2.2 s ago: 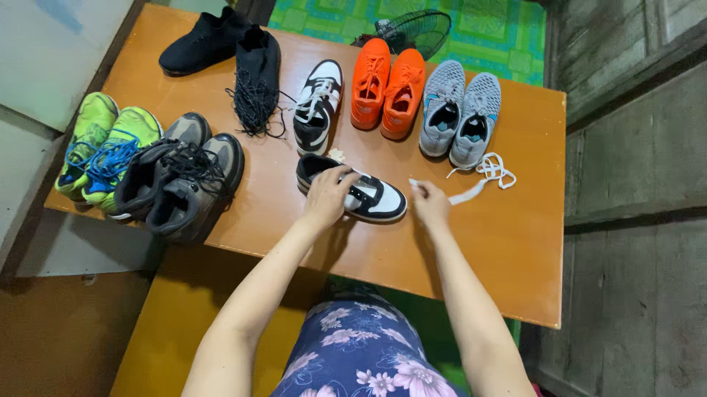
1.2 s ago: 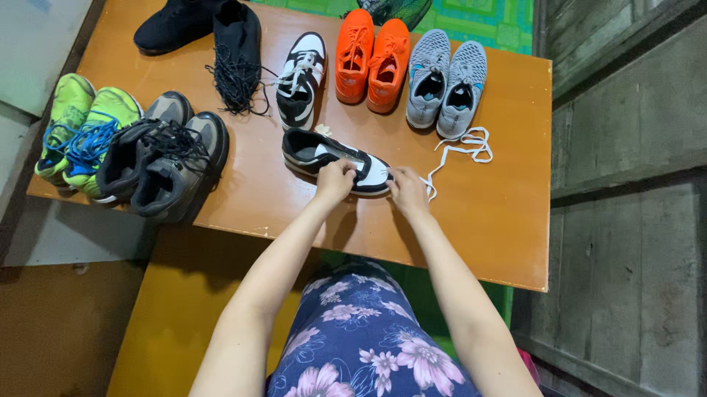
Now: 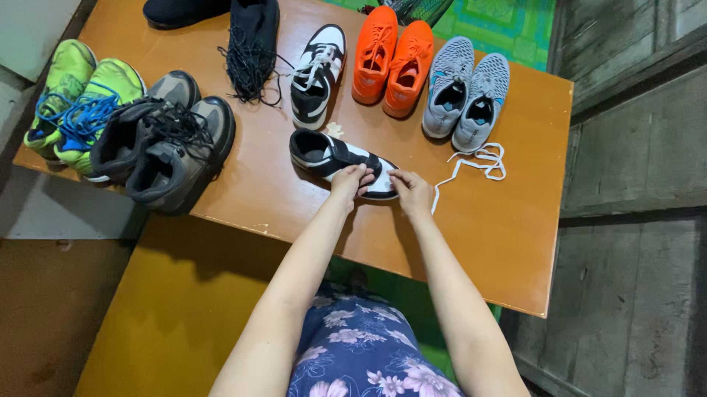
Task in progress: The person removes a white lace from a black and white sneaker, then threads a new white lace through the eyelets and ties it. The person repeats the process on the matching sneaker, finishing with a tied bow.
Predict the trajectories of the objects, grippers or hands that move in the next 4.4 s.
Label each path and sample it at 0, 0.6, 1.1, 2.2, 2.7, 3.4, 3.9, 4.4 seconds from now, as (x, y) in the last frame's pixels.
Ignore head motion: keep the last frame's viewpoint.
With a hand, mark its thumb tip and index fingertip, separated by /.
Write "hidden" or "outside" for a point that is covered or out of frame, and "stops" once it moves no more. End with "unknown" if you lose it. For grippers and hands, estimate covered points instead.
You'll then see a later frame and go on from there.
left hand: (363, 166)/(367, 168) (359, 174)/(364, 175) (361, 174)/(366, 176) (367, 180)/(374, 177) (372, 173)/(370, 182) (372, 173)/(370, 180) (371, 175)/(377, 174) (377, 174)/(377, 178)
right hand: (393, 180)/(392, 175) (384, 173)/(387, 168) (380, 172)/(383, 166) (386, 172)/(390, 170) stops

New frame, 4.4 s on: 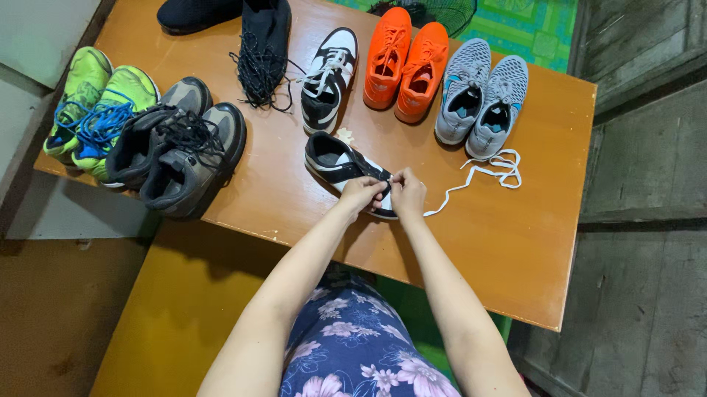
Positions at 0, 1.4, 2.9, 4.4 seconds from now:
black and white sneaker: (352, 174) (353, 181) (351, 184) (357, 199)
white shoelace: (481, 172) (481, 179) (474, 179) (422, 193)
left hand: (384, 184)/(384, 188) (382, 186)/(378, 183) (379, 189)/(380, 188) (278, 120)/(267, 114)
right hand: (396, 178)/(397, 179) (391, 190)/(395, 184) (385, 188)/(391, 189) (498, 193)/(499, 195)

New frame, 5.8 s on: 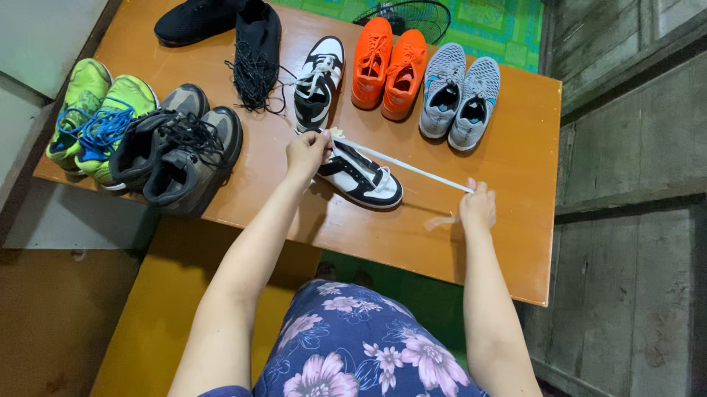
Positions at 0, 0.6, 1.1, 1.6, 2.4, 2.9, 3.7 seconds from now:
white shoelace: (392, 162) (405, 149) (389, 140) stops
left hand: (327, 131)/(331, 145) (360, 131)/(351, 107) (356, 177)/(366, 169) (356, 178)/(359, 178) (363, 182)/(375, 182) (358, 183)/(374, 182) (367, 180)/(375, 181)
right hand: (472, 181)/(475, 186) (476, 188)/(469, 189) (437, 186)/(436, 173) (428, 198)/(427, 193) (387, 194)/(388, 191) (382, 190)/(383, 187) (376, 192)/(377, 178)

